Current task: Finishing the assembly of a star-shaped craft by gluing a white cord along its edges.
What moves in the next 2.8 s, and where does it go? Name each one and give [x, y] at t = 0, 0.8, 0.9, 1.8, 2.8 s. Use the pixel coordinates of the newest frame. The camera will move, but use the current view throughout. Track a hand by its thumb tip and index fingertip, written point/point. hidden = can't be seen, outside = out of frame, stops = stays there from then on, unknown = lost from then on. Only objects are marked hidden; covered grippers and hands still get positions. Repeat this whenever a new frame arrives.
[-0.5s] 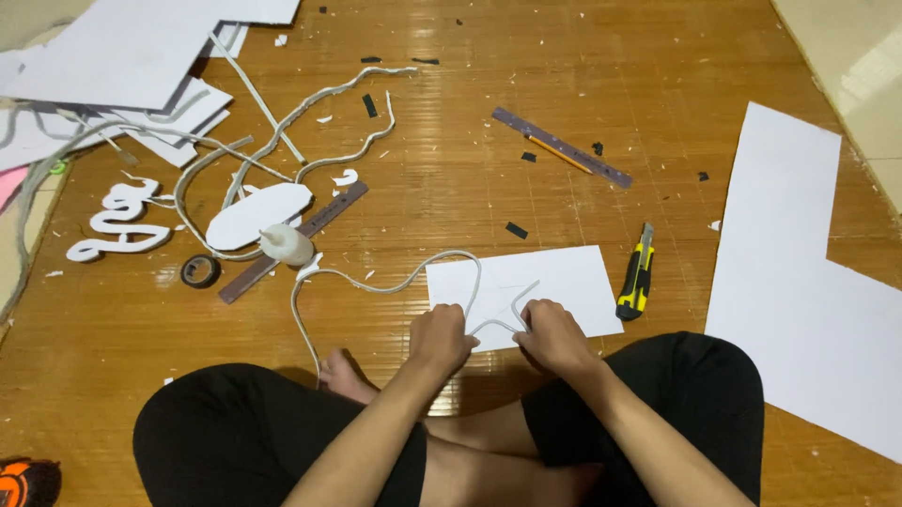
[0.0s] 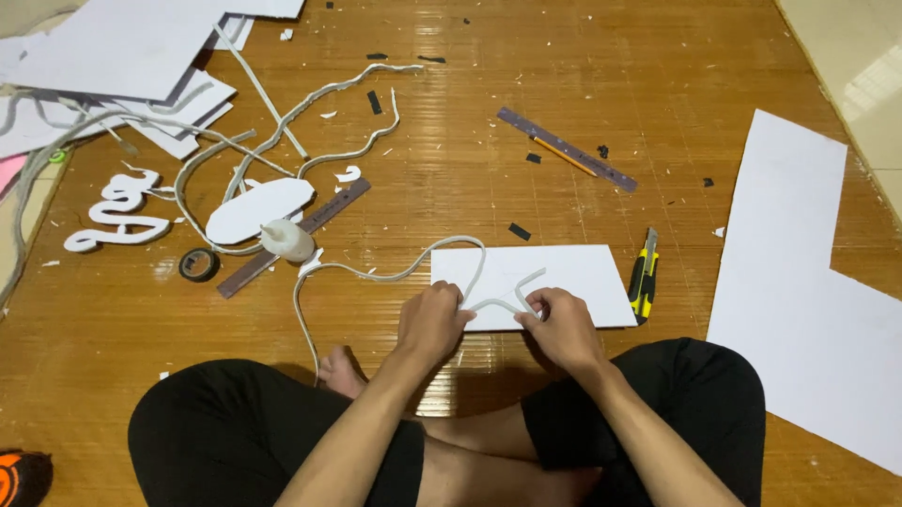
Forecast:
long bendable white cord: [458, 239] [450, 246] [454, 249] [442, 275] [443, 281]
small white rectangular board: [531, 286] [526, 283] [527, 286] [508, 293] [497, 295]
left hand: [468, 317]/[456, 308] [376, 311]/[366, 297] [366, 307]/[358, 282] [394, 309]/[400, 288] [445, 317]/[443, 312]
right hand: [523, 321]/[529, 311] [514, 317]/[514, 303] [493, 327]/[492, 315] [499, 325]/[498, 325] [587, 265]/[556, 279]

